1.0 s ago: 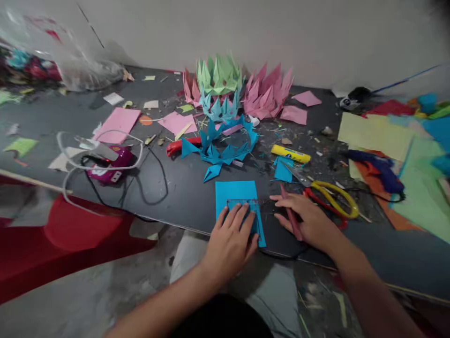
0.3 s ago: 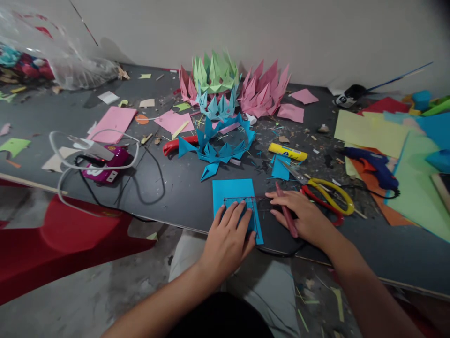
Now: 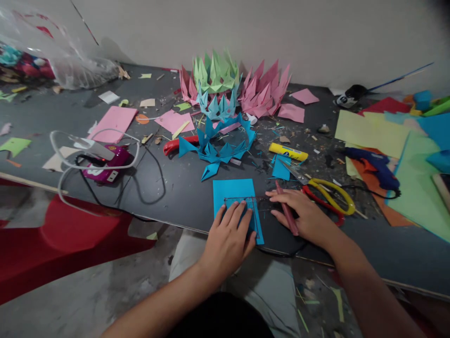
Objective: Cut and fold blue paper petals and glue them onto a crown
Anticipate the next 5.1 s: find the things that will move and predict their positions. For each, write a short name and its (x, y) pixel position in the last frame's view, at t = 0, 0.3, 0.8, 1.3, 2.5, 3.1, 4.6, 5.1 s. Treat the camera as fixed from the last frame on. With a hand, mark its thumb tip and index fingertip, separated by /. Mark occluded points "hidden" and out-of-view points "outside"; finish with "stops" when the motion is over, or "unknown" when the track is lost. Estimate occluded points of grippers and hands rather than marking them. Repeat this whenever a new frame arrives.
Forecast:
pink pen: (286, 208) (268, 189) (249, 191) (265, 188) (344, 198) (310, 202) (263, 154) (253, 157)
clear plastic ruler: (252, 200) (249, 201) (248, 202) (251, 202) (270, 203) stops
left hand: (255, 231)/(252, 212) (255, 231)/(253, 211) (255, 231)/(252, 212) (255, 231)/(253, 211) (245, 195)/(246, 193) (257, 187)/(264, 185) (230, 196)/(239, 196) unknown
right hand: (274, 211)/(269, 202) (251, 191)/(240, 192) (236, 196)/(229, 197) (252, 190)/(249, 196) (338, 187)/(323, 185) (308, 201)/(297, 194) (267, 170)/(260, 162) (264, 168)/(262, 160)

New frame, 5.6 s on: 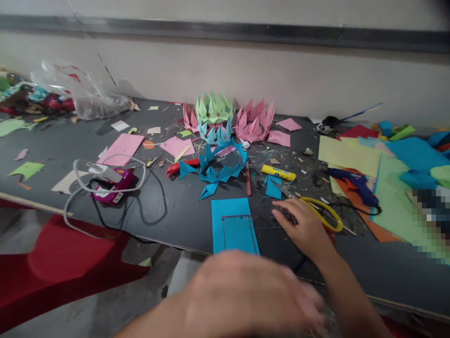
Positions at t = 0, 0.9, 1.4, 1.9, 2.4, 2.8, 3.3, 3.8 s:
blue paper sheet with drawn square: (234, 228) (235, 236) (234, 239) (230, 244) (229, 246) (233, 246) (247, 231) (251, 270)
clear plastic ruler: (262, 223) (276, 209) (271, 214) (271, 214) (271, 214) (271, 214) hidden hidden
red and yellow scissors: (318, 212) (303, 208) (306, 206) (348, 211) (336, 253) (313, 259) (312, 246) (286, 233)
right hand: (274, 211)/(270, 203) (293, 207)/(292, 200) (311, 212)/(311, 203) (345, 229)/(346, 212) (318, 266)/(312, 245) (299, 268)/(294, 252) (283, 251)/(288, 241) (269, 256)/(274, 235)

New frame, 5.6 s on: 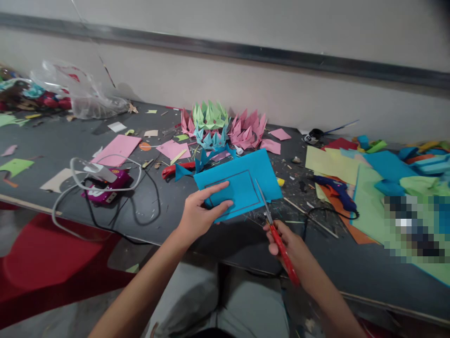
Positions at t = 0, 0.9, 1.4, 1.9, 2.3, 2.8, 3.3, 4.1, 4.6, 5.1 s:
blue paper sheet with drawn square: (239, 186) (246, 201) (243, 210) (236, 222) (248, 244) (251, 256) (275, 248) (261, 243) (237, 231) (247, 233)
red and yellow scissors: (274, 231) (279, 235) (278, 235) (281, 216) (284, 217) (288, 215) stops
blue paper offcut strip: hidden (281, 192) (280, 198) (265, 198) stops
left hand: (230, 201)/(226, 183) (238, 218)/(236, 198) (237, 225)/(237, 205) (233, 234)/(235, 218) (237, 246)/(252, 243) (242, 241)/(246, 238) (216, 217)/(217, 221) (256, 245)/(256, 240) (228, 216)/(229, 218) (244, 226)/(247, 226)
right hand: (270, 240)/(264, 235) (267, 237)/(266, 238) (266, 232)/(264, 237) (278, 223)/(281, 214) (271, 223)/(264, 216) (257, 235)/(252, 243) (286, 232)/(279, 235) (270, 232)/(264, 235) (298, 211)/(292, 211) (257, 226)/(251, 227)

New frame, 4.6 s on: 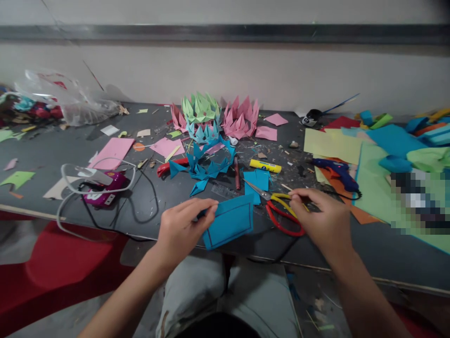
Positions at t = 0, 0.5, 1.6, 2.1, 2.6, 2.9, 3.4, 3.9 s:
blue paper sheet with drawn square: (228, 222) (241, 223) (249, 234) (243, 236) (246, 227) (253, 226) (241, 236) (231, 218)
left hand: (218, 208)/(220, 210) (237, 216)/(240, 217) (243, 219)/(246, 219) (243, 223)/(249, 223) (228, 215)/(234, 219) (202, 197)/(205, 198) (241, 226)/(245, 224) (208, 205)/(208, 202)
right hand: (292, 196)/(285, 197) (249, 215)/(245, 216) (263, 219)/(257, 214) (258, 223)/(252, 224) (265, 227)/(258, 230) (277, 225)/(273, 228) (254, 222)/(247, 223) (260, 228)/(256, 228)

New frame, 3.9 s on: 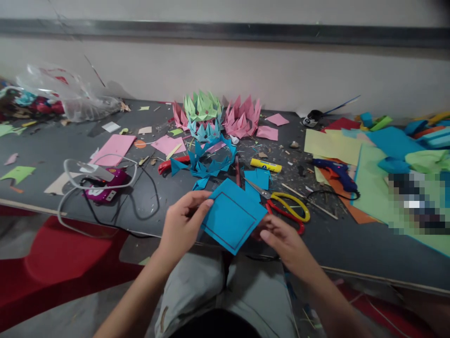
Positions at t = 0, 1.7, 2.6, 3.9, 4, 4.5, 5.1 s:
blue paper sheet with drawn square: (233, 215) (219, 182) (224, 187) (222, 190) (222, 190) (224, 191) (230, 198)
red and yellow scissors: (278, 202) hidden (274, 233) (270, 229) stops
left hand: (209, 201)/(210, 199) (222, 198)/(218, 185) (229, 201)/(228, 189) (229, 204)/(224, 189) (229, 204)/(224, 189) (230, 207)/(226, 191) (233, 213)/(231, 198)

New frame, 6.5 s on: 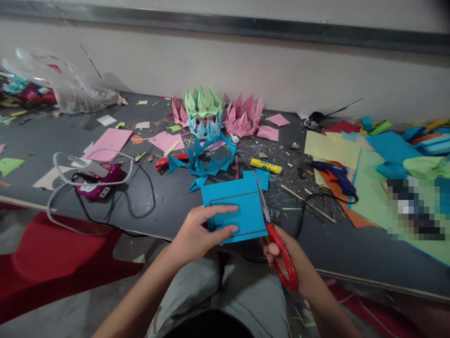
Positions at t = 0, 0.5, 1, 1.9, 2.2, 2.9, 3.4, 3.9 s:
blue paper sheet with drawn square: (234, 210) (229, 204) (219, 193) (242, 231) (240, 241) (241, 215) (229, 197) (217, 184)
red and yellow scissors: (271, 232) (277, 238) (272, 247) (281, 211) (282, 211) (291, 217) (287, 228) hidden
left hand: (235, 227)/(236, 210) (231, 220)/(230, 204) (223, 211)/(221, 194) (237, 249)/(244, 232) (234, 254)/(244, 237) (238, 220)/(242, 211) (231, 212)/(231, 193) (223, 201)/(219, 180)
right hand: (261, 232)/(256, 238) (290, 258)/(259, 239) (270, 245)/(258, 248) (262, 223)/(265, 215) (256, 222)/(265, 215) (262, 220)/(272, 217) (282, 236)/(266, 225) unknown

